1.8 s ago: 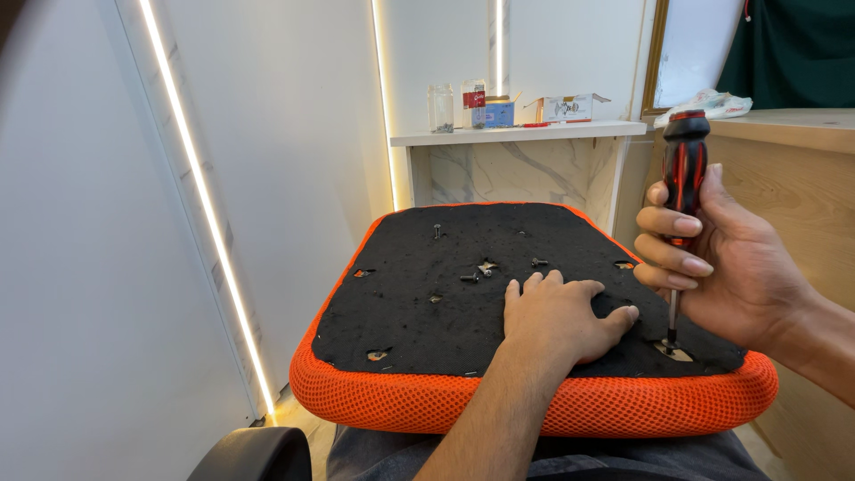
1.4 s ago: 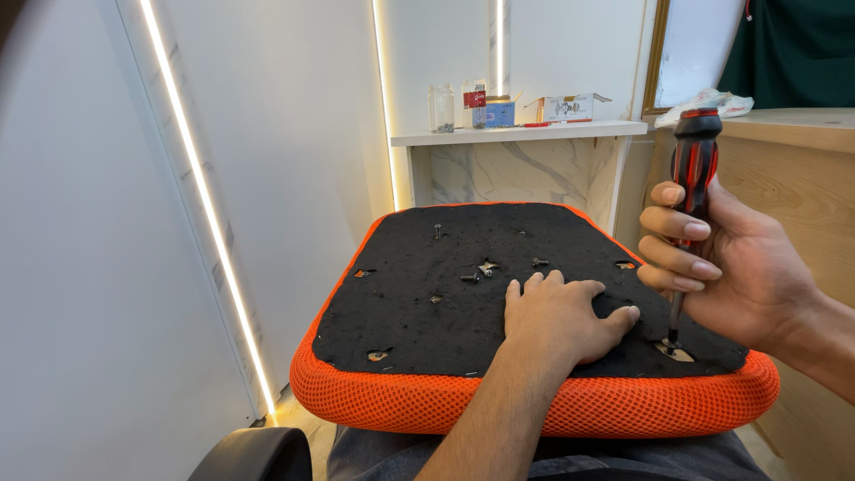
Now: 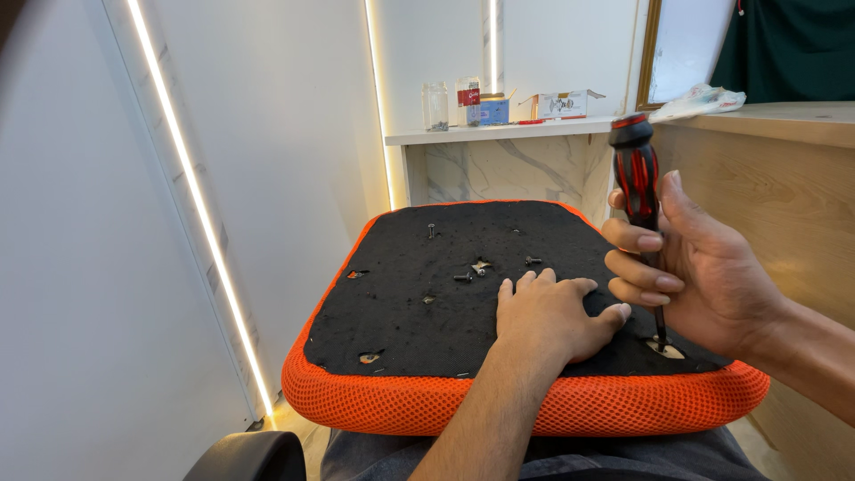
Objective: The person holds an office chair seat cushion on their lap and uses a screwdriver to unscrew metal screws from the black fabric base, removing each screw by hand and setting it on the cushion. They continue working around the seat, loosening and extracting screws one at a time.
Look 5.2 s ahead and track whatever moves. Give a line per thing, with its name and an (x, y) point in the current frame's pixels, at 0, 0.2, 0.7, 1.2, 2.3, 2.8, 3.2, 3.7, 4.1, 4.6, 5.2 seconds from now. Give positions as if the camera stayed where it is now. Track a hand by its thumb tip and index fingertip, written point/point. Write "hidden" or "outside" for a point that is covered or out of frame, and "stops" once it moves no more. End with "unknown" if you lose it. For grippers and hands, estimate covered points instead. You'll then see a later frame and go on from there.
red and black screwdriver: (643, 207) (634, 210) (662, 197) (670, 195) (655, 200) (658, 202) (666, 198) (670, 196) (656, 196) (643, 200) (648, 198)
left hand: (628, 316)/(589, 286) (625, 318)/(589, 290) (627, 315)/(589, 291) (630, 317)/(591, 292) (630, 317)/(591, 289) (629, 318)/(590, 292) (630, 318)/(591, 291) (639, 330)/(602, 296) stops
right hand: (678, 173)/(624, 218) (664, 182)/(614, 221) (703, 165)/(638, 206) (690, 157)/(653, 200) (683, 169)/(632, 203) (690, 168)/(639, 201) (701, 163)/(650, 197) (698, 156)/(652, 197) (691, 164)/(641, 205) (672, 168)/(618, 211) (674, 168)/(627, 204)

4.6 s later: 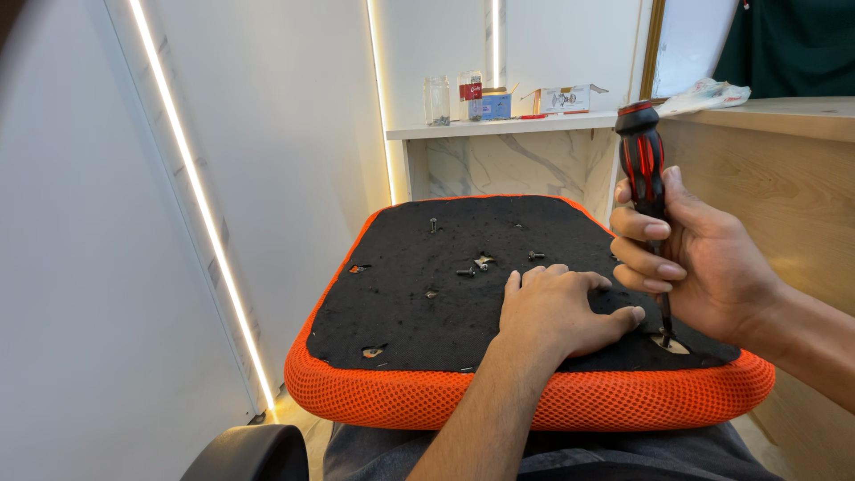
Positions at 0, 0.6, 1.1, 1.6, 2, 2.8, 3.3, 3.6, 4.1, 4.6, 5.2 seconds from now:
red and black screwdriver: (648, 192) (653, 191) (666, 188) (658, 189) (662, 187) (652, 187) (650, 189) (650, 190) (654, 187) (657, 188) (667, 186)
left hand: (642, 322)/(602, 290) (640, 322)/(603, 290) (638, 320)/(606, 288) (638, 321)/(604, 291) (639, 320)/(603, 288) (637, 317)/(603, 287) (607, 307)/(612, 259) (574, 294)/(608, 255) (581, 289)/(597, 256) (582, 294)/(607, 264) (641, 340)/(643, 316)
right hand: (677, 160)/(622, 203) (680, 160)/(631, 197) (685, 151)/(643, 192) (692, 156)/(641, 196) (694, 159)/(641, 196) (678, 160)/(624, 195) (687, 160)/(629, 195) (683, 160)/(625, 191) (691, 163)/(633, 196) (689, 160)/(634, 192) (707, 150)/(647, 184)

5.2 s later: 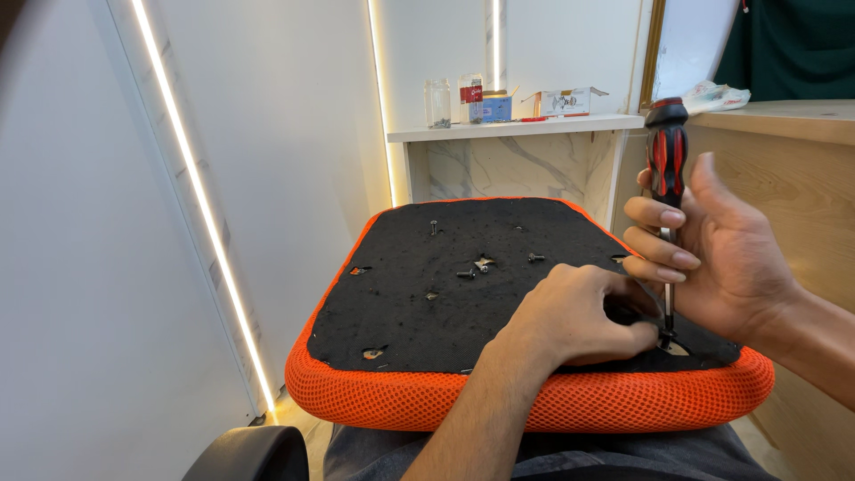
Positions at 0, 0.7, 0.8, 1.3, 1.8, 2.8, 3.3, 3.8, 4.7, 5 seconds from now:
red and black screwdriver: (668, 188) (658, 184) (641, 193) (637, 195) (650, 191) (694, 196) (687, 241) (662, 245) (672, 268) (679, 261)
dark metal screw: (665, 339) (666, 330) (665, 328) (664, 329) (661, 328) (657, 322) (599, 269) (543, 273) (463, 277) (463, 277)
left hand: (642, 342)/(644, 318) (686, 363)/(652, 336) (684, 359)/(651, 336) (685, 362)/(654, 340) (682, 363)/(646, 334) (671, 348)/(649, 328) (615, 274)/(606, 263) (489, 276)/(476, 276) (393, 271)/(358, 267) (383, 273)/(362, 266)
right hand: (707, 153)/(647, 187) (690, 151)/(637, 186) (673, 165)/(621, 199) (667, 161)/(611, 200) (684, 161)/(634, 192) (726, 158)/(682, 181) (696, 215)/(675, 222) (673, 207)/(645, 228) (641, 242)/(645, 269) (651, 239)/(654, 265)

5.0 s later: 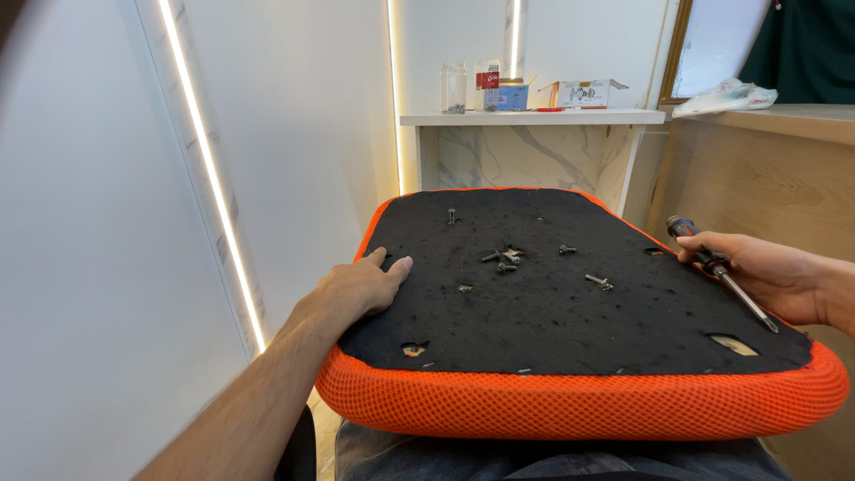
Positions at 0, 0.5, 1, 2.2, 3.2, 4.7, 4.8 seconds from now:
red and black screwdriver: (716, 267) (704, 276) (560, 157) (420, 162) (413, 155) (389, 181) (386, 182)
orange seat cushion with black base: (541, 293) (527, 300) (530, 306) (519, 294) (504, 290) (493, 315) (492, 316)
left hand: (403, 262)/(379, 253) (383, 273)/(357, 263) (371, 270)/(376, 267) (399, 267)/(393, 262) (405, 256)/(392, 252) (391, 278)/(384, 277) (390, 282)/(383, 281)
right hand: (687, 242)/(688, 270) (672, 252)/(679, 288) (573, 117)/(553, 141) (415, 155)/(401, 156) (404, 151)/(396, 151) (394, 165)/(388, 173) (391, 166)/(385, 173)

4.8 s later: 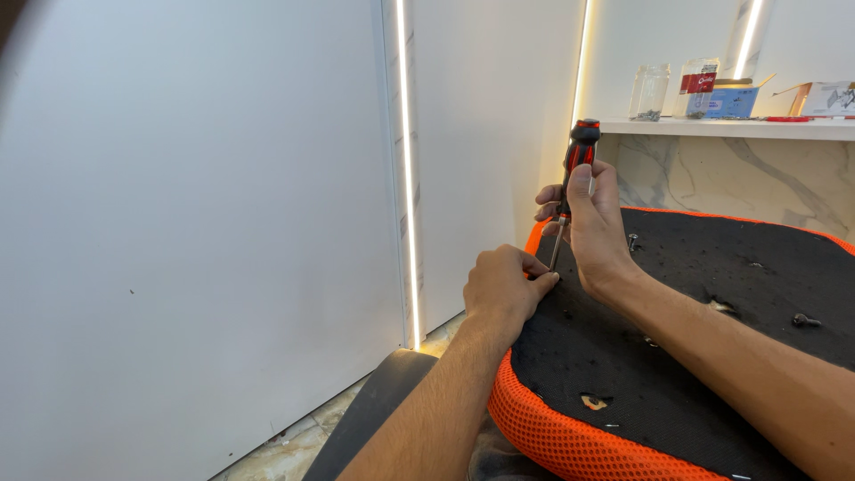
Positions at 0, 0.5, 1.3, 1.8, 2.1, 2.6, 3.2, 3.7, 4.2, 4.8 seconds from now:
red and black screwdriver: (570, 180) (560, 181) (562, 186) (558, 184) (569, 181) (597, 193) (575, 181) (567, 177) (552, 188) (558, 183)
orange seat cushion with black base: (688, 341) (672, 338) (672, 344) (670, 349) stops
left hand: (554, 282)/(545, 280) (539, 280)/(529, 281) (539, 278)/(530, 282) (542, 281)/(530, 283) (541, 282)/(529, 283) (541, 280)/(530, 283) (542, 279)/(532, 282) (532, 283)/(533, 278) (524, 281)/(529, 277) (520, 281)/(533, 276)
right hand: (584, 165)/(568, 171) (584, 148)/(552, 167) (589, 126)/(561, 164) (594, 125)/(552, 179) (612, 121)/(570, 182) (665, 141)/(601, 175) (620, 122)/(576, 177) (619, 113)/(565, 169) (573, 148)/(540, 166) (602, 131)/(570, 192)

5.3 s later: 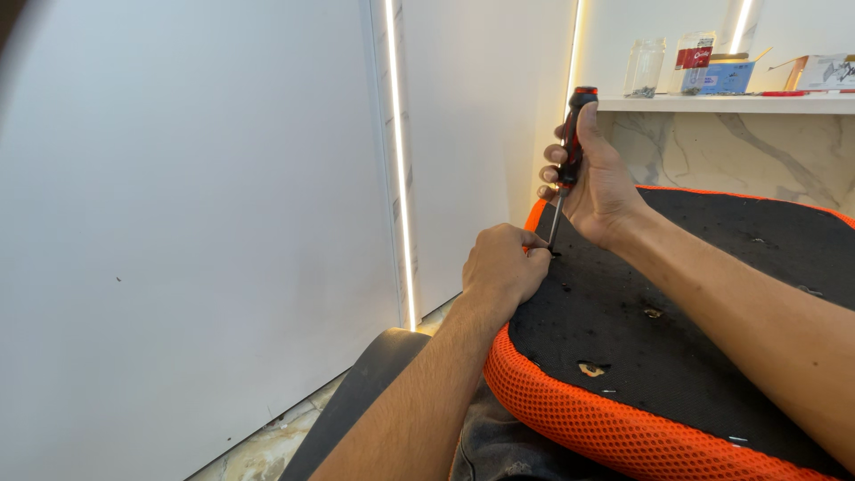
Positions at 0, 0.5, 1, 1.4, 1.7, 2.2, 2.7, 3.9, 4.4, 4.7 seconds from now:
red and black screwdriver: (572, 158) (595, 155) (615, 164) (632, 182) (622, 178) (584, 159) (586, 155) (584, 154) (575, 156) (584, 156)
left hand: (536, 257)/(546, 252) (535, 256)/(544, 254) (532, 258)/(544, 256) (536, 262)/(543, 260) (542, 264)/(541, 262) (551, 258)/(543, 256) (546, 255)/(540, 255) (529, 255)/(540, 254) (529, 255)/(536, 250) (524, 252)/(524, 243)
right hand: (598, 102)/(565, 140) (655, 97)/(587, 134) (668, 126)/(609, 144) (694, 151)/(634, 166) (681, 141)/(621, 154) (601, 122)/(589, 131) (608, 118)/(596, 114) (612, 115)/(578, 119) (621, 109)/(574, 146) (630, 111)/(571, 143)

